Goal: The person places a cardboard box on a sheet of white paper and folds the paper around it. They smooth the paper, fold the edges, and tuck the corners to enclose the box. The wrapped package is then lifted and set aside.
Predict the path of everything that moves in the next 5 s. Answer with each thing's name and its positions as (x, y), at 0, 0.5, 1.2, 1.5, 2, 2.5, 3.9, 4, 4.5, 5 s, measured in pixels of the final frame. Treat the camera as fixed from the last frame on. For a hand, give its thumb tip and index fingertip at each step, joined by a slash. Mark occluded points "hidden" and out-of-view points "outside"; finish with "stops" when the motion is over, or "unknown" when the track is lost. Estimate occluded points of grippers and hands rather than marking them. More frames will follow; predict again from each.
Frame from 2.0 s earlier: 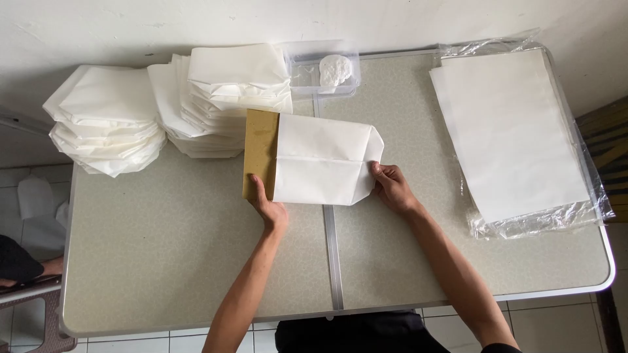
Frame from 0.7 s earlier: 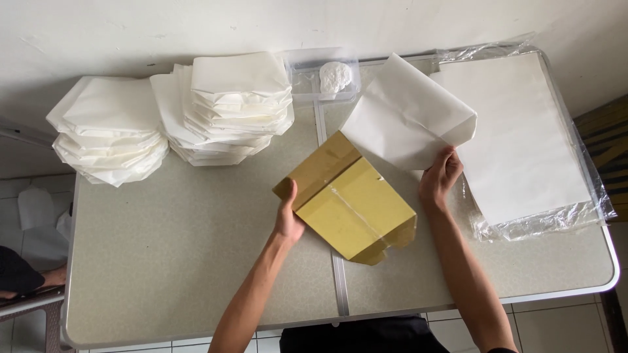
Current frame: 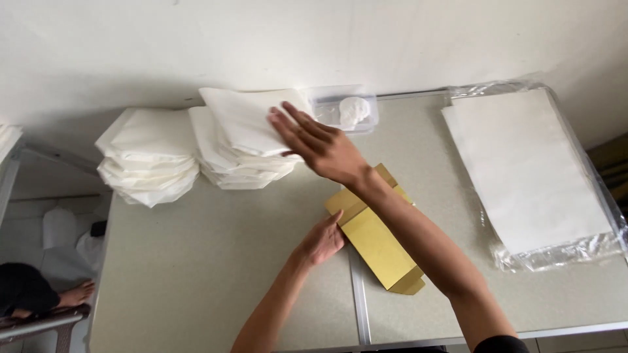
flat gold cardboard box: (378, 235) (390, 224) (390, 229) (389, 228) (389, 229) (349, 221) (377, 193) (374, 193) (368, 200) (368, 198)
folded white paper bag: (253, 118) (236, 113) (244, 107) stops
white paper sheet: (527, 169) (527, 169) (527, 169) (531, 163) (545, 171) (438, 156) (347, 219) (352, 219) (367, 226) (369, 228)
stack of white paper bags: (247, 152) (247, 152) (247, 152) (247, 152) (247, 152) (247, 152) (247, 152) (247, 152) (247, 152) (255, 142)
left hand: (343, 204)/(353, 209) (348, 205)/(355, 202) (350, 206)/(357, 202) (348, 206)/(356, 202) (354, 214)/(358, 207) (314, 202)/(321, 193) (349, 224)/(320, 207) (355, 229)/(330, 210) (353, 220)/(336, 192) (349, 221)/(334, 193)
right hand: (278, 150)/(267, 121) (223, 165)/(204, 110) (457, 148)/(478, 118) (462, 153)/(477, 124) (506, 139)/(547, 105) (391, 184)/(407, 140) (403, 191)/(412, 150) (402, 192)/(412, 152) (392, 182)/(403, 158) (305, 120)/(311, 116)

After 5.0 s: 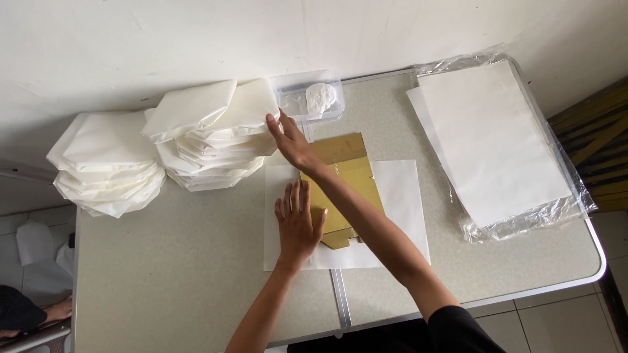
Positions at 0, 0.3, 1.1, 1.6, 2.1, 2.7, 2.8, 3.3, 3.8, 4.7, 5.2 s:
flat gold cardboard box: (341, 186) (341, 187) (337, 186) (337, 186) (337, 187) (338, 189) (338, 189) (339, 187) (332, 183) (331, 182) (324, 181)
white paper sheet: (345, 216) (345, 216) (345, 212) (345, 210) (347, 211) (347, 212) (347, 211) (348, 212) (339, 209) (329, 213) (320, 216)
left hand: (325, 211)/(308, 184) (323, 214)/(308, 188) (328, 211)/(300, 187) (324, 209)/(299, 183) (325, 213)/(297, 185) (325, 216)/(298, 185) (328, 215)/(298, 185) (356, 240)/(344, 196) (347, 227)/(334, 193) (322, 207)/(295, 182) (330, 204)/(298, 179)
right hand: (267, 115)/(276, 108) (236, 127)/(251, 106) (366, 178)/(379, 150) (370, 179)/(379, 152) (370, 179)/(372, 160) (370, 180)/(370, 163) (370, 179)/(371, 162) (373, 179)/(370, 163) (398, 174)/(405, 159) (362, 181)/(369, 150) (332, 198)/(339, 162)

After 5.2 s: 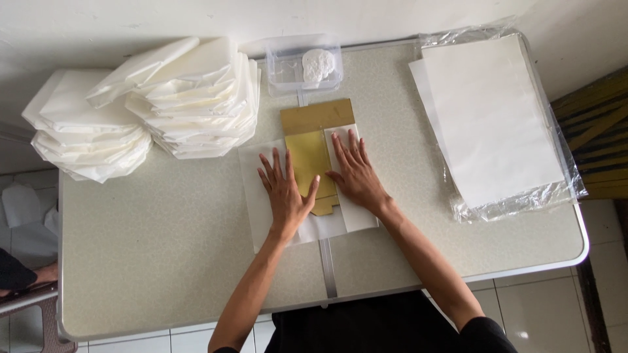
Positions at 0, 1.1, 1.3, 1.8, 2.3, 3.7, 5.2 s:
flat gold cardboard box: (316, 155) (312, 146) (312, 146) (312, 143) (301, 148) (301, 151) (307, 154)
left hand: (320, 179)/(289, 151) (338, 220)/(328, 170) (338, 209)/(329, 171) (322, 174)/(321, 165) (339, 145)/(337, 129) (333, 149)/(345, 121) (389, 214)/(345, 159)
right hand: (323, 172)/(332, 135) (334, 162)/(334, 130) (333, 162)/(331, 131) (330, 165)/(332, 132) (346, 138)/(383, 92) (365, 221)/(370, 165) (348, 155)/(354, 116)

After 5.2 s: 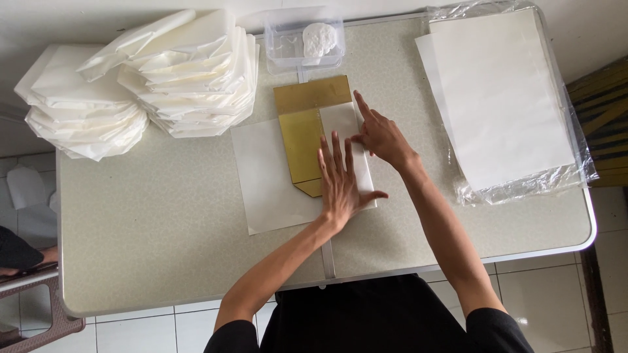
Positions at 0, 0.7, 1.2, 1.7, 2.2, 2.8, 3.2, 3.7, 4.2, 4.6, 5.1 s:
left hand: (392, 196)/(347, 140) (341, 174)/(334, 138) (339, 172)/(330, 137) (340, 172)/(329, 135) (343, 173)/(332, 138) (337, 166)/(333, 139) stops
right hand: (351, 137)/(358, 95) (350, 145)/(354, 96) (308, 75)/(324, 39) (311, 54)/(322, 25) (333, 117)/(323, 110) (340, 115)/(327, 113) (340, 116)/(327, 115) (339, 114)/(325, 108) (339, 116)/(323, 112) (342, 116)/(325, 113) (343, 114)/(323, 100)

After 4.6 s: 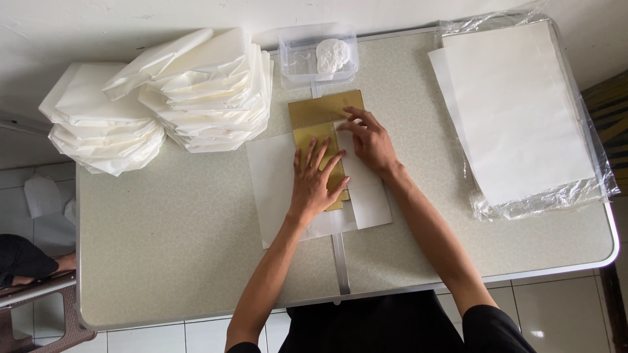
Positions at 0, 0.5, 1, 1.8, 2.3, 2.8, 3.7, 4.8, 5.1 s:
right hand: (355, 129)/(338, 127) (356, 127)/(336, 115) (338, 84)/(345, 59) (349, 133)/(339, 121) (350, 136)/(341, 132) (356, 133)/(339, 130) (354, 135)/(335, 125) (362, 136)/(343, 145) (360, 136)/(343, 146)

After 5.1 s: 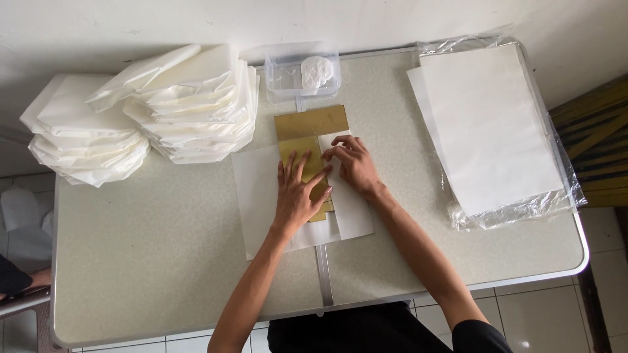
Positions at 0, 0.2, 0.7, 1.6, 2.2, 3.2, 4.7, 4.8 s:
left hand: (332, 188)/(332, 169) (331, 189)/(331, 170) (327, 187)/(326, 180) (335, 195)/(330, 171) (335, 193)/(329, 167) (329, 189)/(316, 167) stops
right hand: (343, 150)/(327, 160) (340, 153)/(321, 148) (357, 150)/(328, 153) (330, 102)/(332, 81) (316, 96)/(322, 81) (334, 165)/(328, 161) (325, 170)/(330, 161) (326, 170)/(329, 161)

